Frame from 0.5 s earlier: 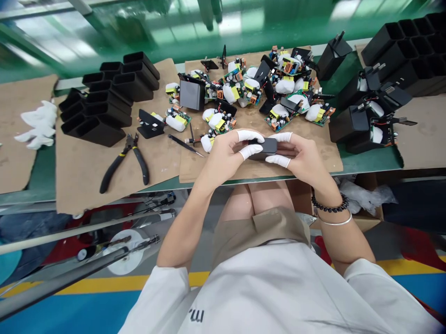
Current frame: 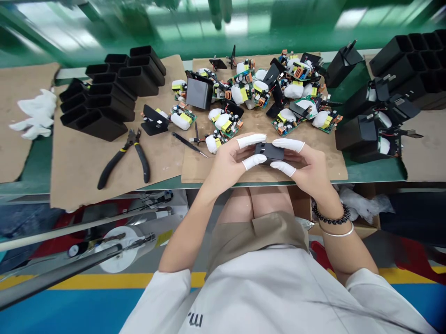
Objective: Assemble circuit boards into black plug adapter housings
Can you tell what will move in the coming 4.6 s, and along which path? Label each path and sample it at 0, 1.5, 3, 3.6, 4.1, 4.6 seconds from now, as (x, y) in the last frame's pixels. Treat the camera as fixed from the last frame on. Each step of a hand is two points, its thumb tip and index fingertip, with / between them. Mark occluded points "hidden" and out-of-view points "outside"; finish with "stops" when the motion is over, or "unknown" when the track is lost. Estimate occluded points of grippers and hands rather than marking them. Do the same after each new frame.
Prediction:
black plug adapter with circuit board: (269, 153) (258, 193) (256, 197) (250, 186) (241, 202) (229, 251)
left hand: (270, 162)/(267, 140) (268, 209)/(277, 221) (241, 177)/(288, 194) (275, 204)/(247, 173) (256, 227)/(247, 180) (227, 247)/(267, 213)
right hand: (270, 165)/(269, 145) (301, 182)/(271, 171) (271, 180)/(256, 182) (245, 201)/(242, 157) (248, 174)/(245, 171) (280, 171)/(266, 151)

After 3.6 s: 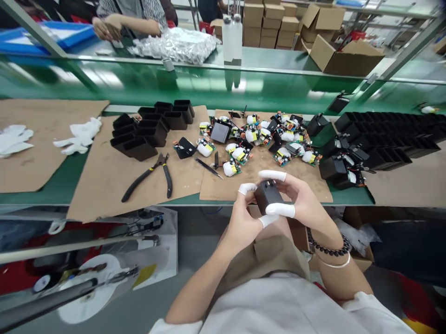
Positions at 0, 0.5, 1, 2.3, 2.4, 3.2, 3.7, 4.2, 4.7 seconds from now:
black plug adapter with circuit board: (268, 196) (266, 204) (271, 223) (225, 89) stops
black adapter housing: (141, 148) (141, 148) (141, 148) (141, 148) (141, 148) (141, 149) (220, 175) (266, 181) (263, 182)
circuit board with black plug cover: hidden hidden hidden hidden hidden (273, 177) (294, 168) (299, 171) (299, 170)
left hand: (282, 214)/(258, 191) (272, 230)/(260, 196) (256, 239)/(278, 220) (248, 194)/(251, 185) (246, 194)/(249, 185) (142, 142)/(130, 135) (223, 180)/(218, 176) (276, 201)/(260, 165) (282, 187)/(267, 180)
right hand: (265, 207)/(260, 177) (270, 186)/(264, 186) (289, 185)/(279, 173) (258, 124)/(248, 121) (262, 130)/(252, 128) (272, 178)/(276, 173) (294, 168)/(292, 169) (300, 173)/(297, 167) (300, 175)/(298, 165)

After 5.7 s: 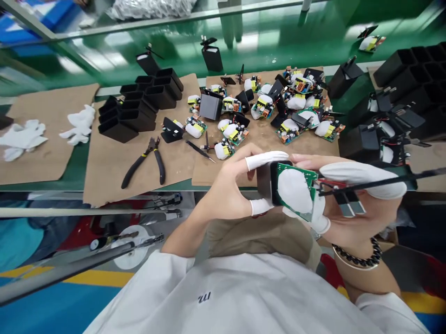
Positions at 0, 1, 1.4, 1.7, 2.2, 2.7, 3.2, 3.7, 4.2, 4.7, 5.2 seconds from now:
black adapter housing: (270, 182) (262, 183) (261, 184) (262, 182) (272, 186) (269, 187) (267, 183) (278, 171) stops
circuit board with black plug cover: (297, 190) (279, 187) (274, 186) (271, 184) (273, 189) (275, 188) (272, 186) hidden hidden hidden hidden
left hand: (279, 200)/(291, 159) (265, 192)/(281, 167) (267, 198)/(273, 170) (267, 201)/(270, 172) (273, 206)/(276, 170) (269, 203)/(281, 174) (267, 205)/(279, 173) (274, 183)/(271, 158) (263, 184)/(257, 159) (247, 177)/(241, 152) (272, 161)/(276, 153)
right hand: (297, 205)/(329, 170) (280, 196)/(289, 169) (275, 197)/(280, 172) (276, 197)/(275, 165) (291, 185)/(309, 136) (285, 161)/(277, 152) (291, 183)/(276, 159) (291, 165)/(284, 161) (274, 179)/(273, 164) (270, 175)/(269, 162) (274, 182)/(286, 159)

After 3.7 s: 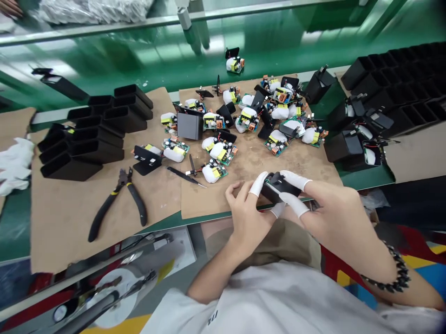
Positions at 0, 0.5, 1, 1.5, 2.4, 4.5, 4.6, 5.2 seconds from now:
black adapter housing: (276, 189) (276, 188) (272, 187) (273, 188) (276, 179) (274, 180) (274, 181) (274, 184)
circuit board with black plug cover: (235, 64) (235, 64) (235, 64) (235, 64) (165, 67) (169, 138) stops
left hand: (272, 198)/(266, 175) (261, 204)/(252, 179) (244, 202)/(235, 178) (268, 179)/(270, 170) (174, 70)/(158, 65) unknown
right hand: (291, 185)/(281, 179) (273, 199)/(271, 186) (267, 192)/(265, 181) (272, 198)/(281, 174) (273, 187)/(277, 171) (275, 196)/(289, 163) (274, 197)/(287, 163) (297, 171)/(297, 145)

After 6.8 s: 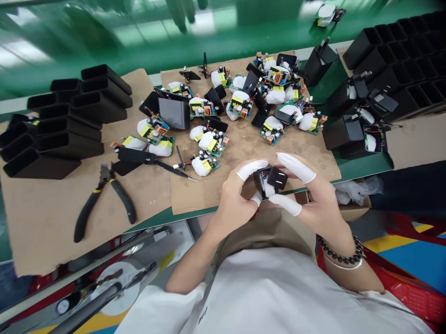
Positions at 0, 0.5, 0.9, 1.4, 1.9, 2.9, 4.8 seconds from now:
black adapter housing: (268, 183) (266, 181) (268, 185) (268, 186) (270, 179) (250, 160) outside
circuit board with black plug cover: (328, 15) (328, 15) (328, 15) (328, 15) (328, 15) (328, 15) (162, 32)
left hand: (254, 190)/(266, 165) (251, 188)/(265, 165) (248, 192)/(275, 167) (251, 187)/(280, 166) (249, 188)/(278, 164) (231, 149)/(255, 158) (159, 214)/(167, 204)
right hand: (270, 197)/(274, 155) (276, 184)/(270, 160) (277, 194)/(259, 178) (264, 195)/(247, 179) (315, 171)/(308, 163) (278, 172)/(273, 162) (155, 40)/(161, 19)

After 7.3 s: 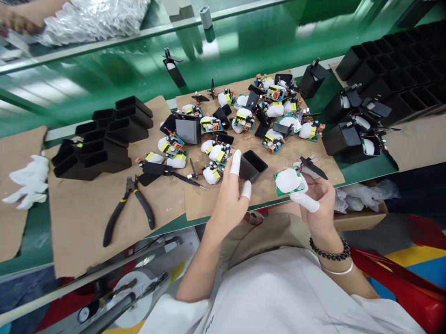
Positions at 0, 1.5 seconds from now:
circuit board with black plug cover: (290, 181) (290, 192)
black adapter housing: (252, 166) (268, 189)
left hand: (246, 183)/(242, 150) (275, 211)/(267, 171)
right hand: (286, 190)/(296, 169) (283, 213)/(300, 183)

